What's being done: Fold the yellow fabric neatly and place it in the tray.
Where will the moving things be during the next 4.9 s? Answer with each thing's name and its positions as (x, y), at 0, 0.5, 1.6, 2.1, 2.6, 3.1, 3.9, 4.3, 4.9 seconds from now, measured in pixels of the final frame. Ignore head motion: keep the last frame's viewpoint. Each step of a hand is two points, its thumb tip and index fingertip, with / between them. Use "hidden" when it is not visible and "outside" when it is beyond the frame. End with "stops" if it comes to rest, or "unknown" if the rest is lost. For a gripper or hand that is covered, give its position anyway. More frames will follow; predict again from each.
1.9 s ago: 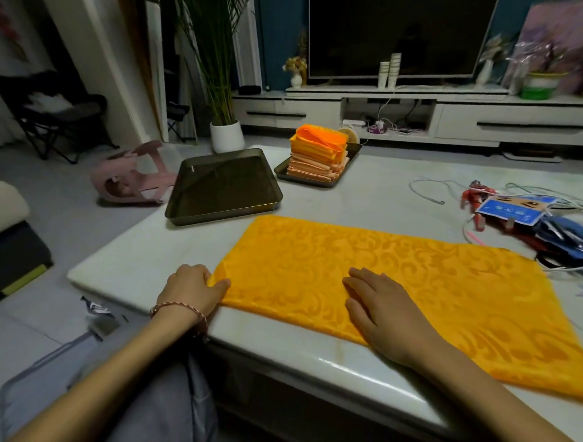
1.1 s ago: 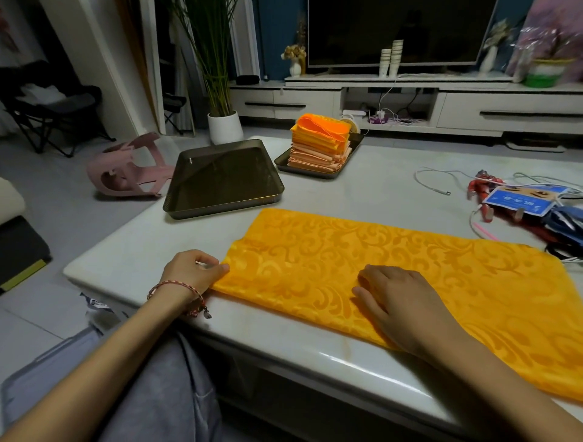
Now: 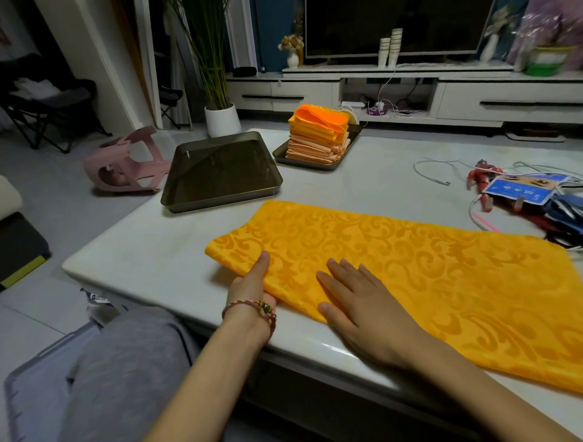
yellow patterned fabric: (396, 273) (396, 277) (461, 288) (483, 297) (502, 298) (486, 290) (495, 295) (478, 301) (488, 294)
left hand: (267, 252)/(269, 256) (238, 264)/(248, 256) (519, 341)/(538, 290) (354, 366)/(423, 313) (517, 343)/(491, 280) (466, 340)/(444, 299) (466, 320)/(450, 266) (415, 244)/(406, 220) (411, 313)/(419, 292)
right hand: (327, 306)/(311, 261) (396, 325)/(376, 263) (529, 276)/(534, 268) (575, 307)/(575, 276) outside (493, 321)/(466, 276) (444, 300)/(433, 276) (445, 298)/(433, 278) (437, 289)/(431, 261)

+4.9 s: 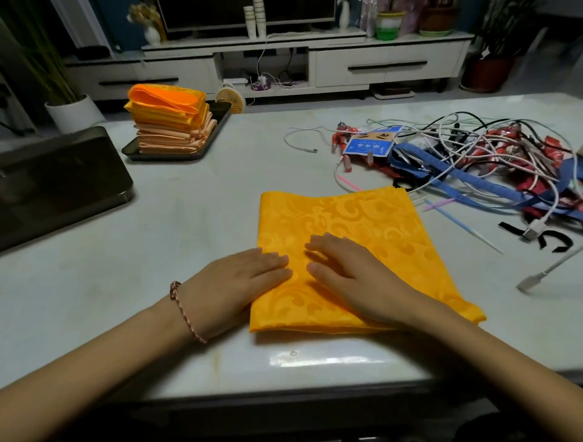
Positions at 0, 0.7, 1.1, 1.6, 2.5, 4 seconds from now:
yellow patterned fabric: (346, 255) (271, 266) (272, 255) (263, 267) (220, 270) (162, 215)
left hand: (282, 299)/(291, 271) (168, 280)/(184, 285) (204, 240)/(193, 243) (184, 244)/(169, 237) (120, 188)/(131, 200) (128, 216)/(128, 184)
right hand: (299, 267)/(296, 237) (331, 246)/(331, 236) (333, 220)/(338, 210) (358, 212)/(362, 214) (187, 241)/(197, 217) (163, 220)/(175, 175)

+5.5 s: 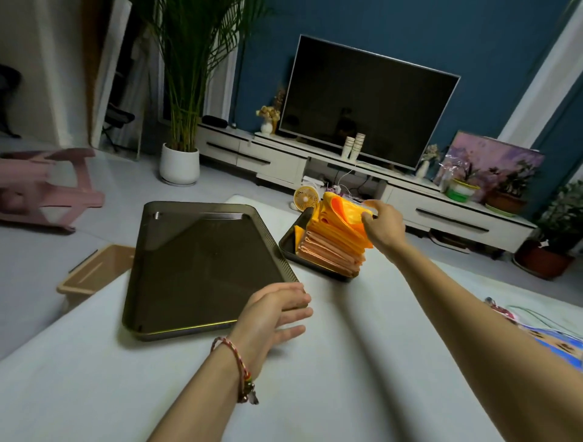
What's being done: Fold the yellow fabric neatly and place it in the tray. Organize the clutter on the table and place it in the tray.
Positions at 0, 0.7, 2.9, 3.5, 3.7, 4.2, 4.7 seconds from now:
yellow patterned fabric: (348, 213) (350, 216) (326, 350) (395, 381) (447, 392) (407, 378) (441, 395)
small dark metal tray: (310, 257) (314, 260) outside outside outside outside outside
stack of folded yellow and peach cloths: (332, 244) (332, 244) outside outside outside outside outside
left hand: (301, 295)/(307, 286) (319, 325)/(334, 318) (406, 420)/(394, 360) outside/(450, 378) outside/(493, 392) outside/(460, 398) outside
right hand: (364, 214)/(364, 203) (350, 280)/(349, 269) outside outside outside outside outside

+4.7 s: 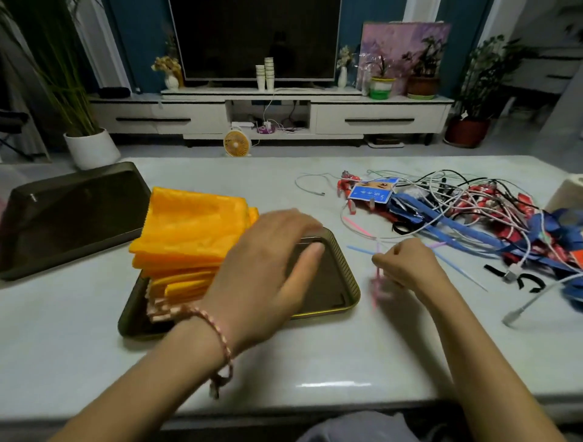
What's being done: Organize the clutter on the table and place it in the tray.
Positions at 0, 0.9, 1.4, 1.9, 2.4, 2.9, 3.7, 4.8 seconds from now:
purple and white plastic stick: (378, 269) (324, 271) (336, 269) stops
pink and white plastic stick: (375, 293) (375, 293) (356, 259) (334, 265) stops
blue and white plastic stick: (364, 252) (364, 252) (364, 252) (364, 252) (370, 251) (325, 258) (396, 262) (396, 262)
pink and white plastic stick: (359, 228) (359, 228) (359, 228) (359, 228) (359, 228) (359, 228) (364, 239) (387, 266)
blue and white plastic stick: (458, 270) (458, 270) (458, 270) (458, 270) (458, 270) (458, 270) (458, 270) (427, 254)
left hand: (322, 246)/(322, 229) (322, 249)/(331, 242) (315, 260)/(327, 253) (313, 258)/(319, 252) (315, 259)/(320, 253) (316, 260)/(316, 249) (317, 259)/(323, 252) (313, 257)/(321, 247)
right hand: (374, 259)/(380, 272) (370, 245)/(390, 258) (351, 242)/(359, 262) (379, 246)/(378, 236) (381, 257)/(379, 246) (335, 244)/(335, 242) (382, 243)/(385, 254) (437, 252)/(438, 265)

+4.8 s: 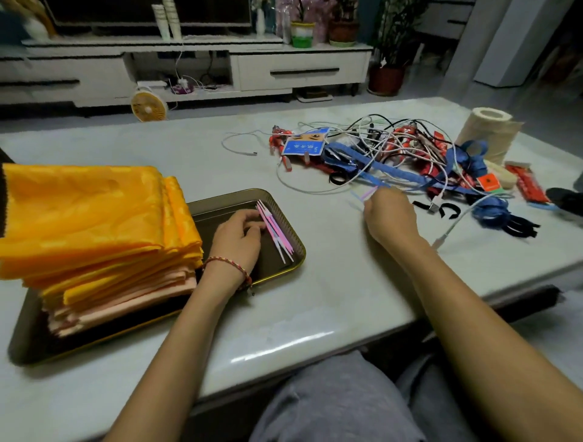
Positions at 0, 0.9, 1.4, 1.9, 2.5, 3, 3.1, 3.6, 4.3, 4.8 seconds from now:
blue and white plastic stick: (363, 200) (273, 237) (318, 220) stops
purple and white plastic stick: (369, 194) (369, 194) (369, 194) (369, 194) (373, 193) (321, 201) (314, 208) (321, 218) stops
red sachet: (527, 183) (527, 183) (527, 183) (527, 183) (527, 183) (527, 183) (527, 183) (527, 183) (527, 183) (512, 170)
left hand: (250, 223)/(258, 211) (245, 214)/(253, 203) (293, 212)/(307, 205) (301, 211)/(311, 207) (298, 213)/(309, 210) (294, 212)/(303, 203) (292, 211)/(298, 201) (293, 208)/(302, 201) (335, 207)/(340, 199) (416, 206)/(424, 199)
right hand: (371, 197)/(373, 210) (280, 218)/(282, 218) (315, 212)/(314, 210) (356, 196)/(364, 200) (379, 200)/(383, 198) (332, 209)/(333, 213) (319, 213)/(320, 211) (351, 205)/(348, 205) (349, 213)/(340, 224) (517, 188)/(514, 179)

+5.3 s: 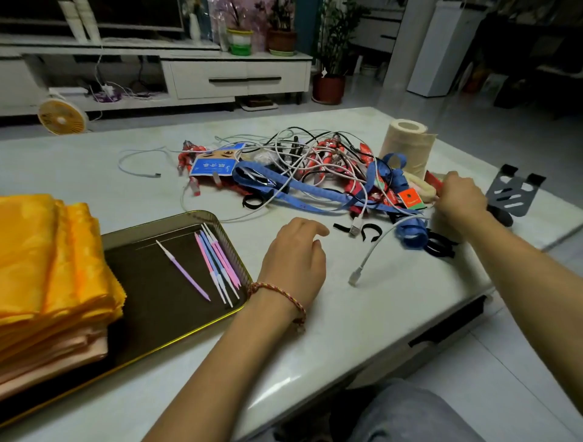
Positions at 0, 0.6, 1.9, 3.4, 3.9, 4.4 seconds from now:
red sachet: (435, 182) (214, 231) (158, 278) stops
clear ruler set packet: (453, 224) (453, 224) (455, 208) (149, 240) (157, 280) (157, 280)
left hand: (314, 235)/(324, 226) (187, 232)/(184, 207) (301, 241)/(313, 232) (181, 249)/(181, 222) (229, 246)/(246, 234) (313, 189)/(320, 188)
right hand: (449, 191)/(457, 181) (213, 229)/(209, 220) (446, 225)/(468, 222) (210, 251)/(218, 249) (415, 232)/(385, 193) (315, 206)/(303, 208)

